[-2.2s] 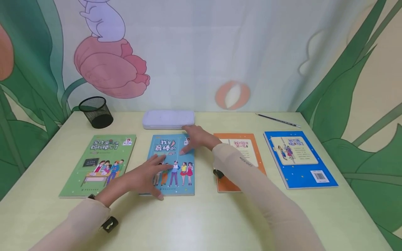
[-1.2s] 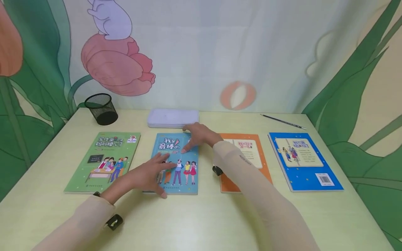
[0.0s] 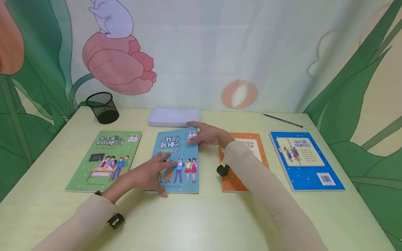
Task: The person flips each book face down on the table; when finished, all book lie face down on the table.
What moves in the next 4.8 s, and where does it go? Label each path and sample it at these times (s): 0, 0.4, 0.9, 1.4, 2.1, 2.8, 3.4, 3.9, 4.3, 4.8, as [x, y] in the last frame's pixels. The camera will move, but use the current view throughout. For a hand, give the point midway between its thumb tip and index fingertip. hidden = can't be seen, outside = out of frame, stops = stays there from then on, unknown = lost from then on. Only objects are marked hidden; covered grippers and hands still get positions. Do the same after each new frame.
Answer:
light blue book: [175, 160] [175, 160] [177, 152] [174, 141] [172, 144] [174, 128] [168, 122] [170, 124] [179, 131] [178, 147]
left hand: [176, 174] [176, 173] [186, 165] [193, 157] [178, 141] [162, 123] [147, 114] [148, 113] [158, 122] [166, 151]
right hand: [188, 132] [188, 133] [192, 125] [195, 116] [194, 118] [205, 108] [198, 115] [198, 115] [203, 116] [196, 124]

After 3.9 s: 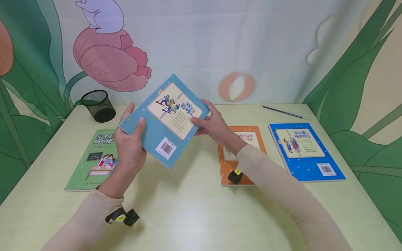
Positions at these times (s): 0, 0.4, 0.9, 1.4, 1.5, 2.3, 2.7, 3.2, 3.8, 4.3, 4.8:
light blue book: [166, 121] [176, 128] [176, 144] [175, 154] [175, 155] [173, 157] [173, 156] stops
left hand: [142, 110] [154, 119] [163, 148] [165, 158] [165, 159] [164, 160] [165, 160] [166, 159] [165, 161] [141, 148] [109, 156]
right hand: [195, 110] [200, 111] [194, 120] [190, 129] [190, 131] [191, 133] [191, 132] [192, 132] [193, 131] [187, 126] [161, 122]

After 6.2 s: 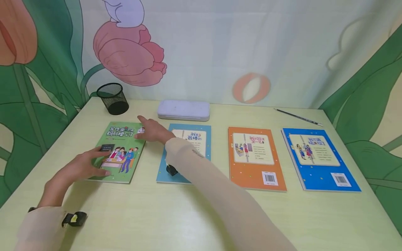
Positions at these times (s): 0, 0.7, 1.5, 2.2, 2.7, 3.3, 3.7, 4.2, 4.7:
green book: [116, 151] [116, 151] [118, 152] [118, 151] [118, 151] [117, 143] [122, 131] [119, 131] [117, 131]
left hand: [118, 160] [118, 160] [119, 159] [118, 159] [119, 158] [118, 144] [132, 148] [128, 140] [120, 137]
right hand: [141, 126] [140, 130] [141, 131] [145, 126] [144, 127] [141, 118] [146, 111] stops

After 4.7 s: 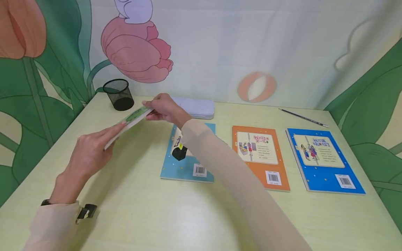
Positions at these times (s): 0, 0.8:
green book: [124, 127] [115, 108]
left hand: [126, 133] [106, 116]
right hand: [150, 106] [161, 85]

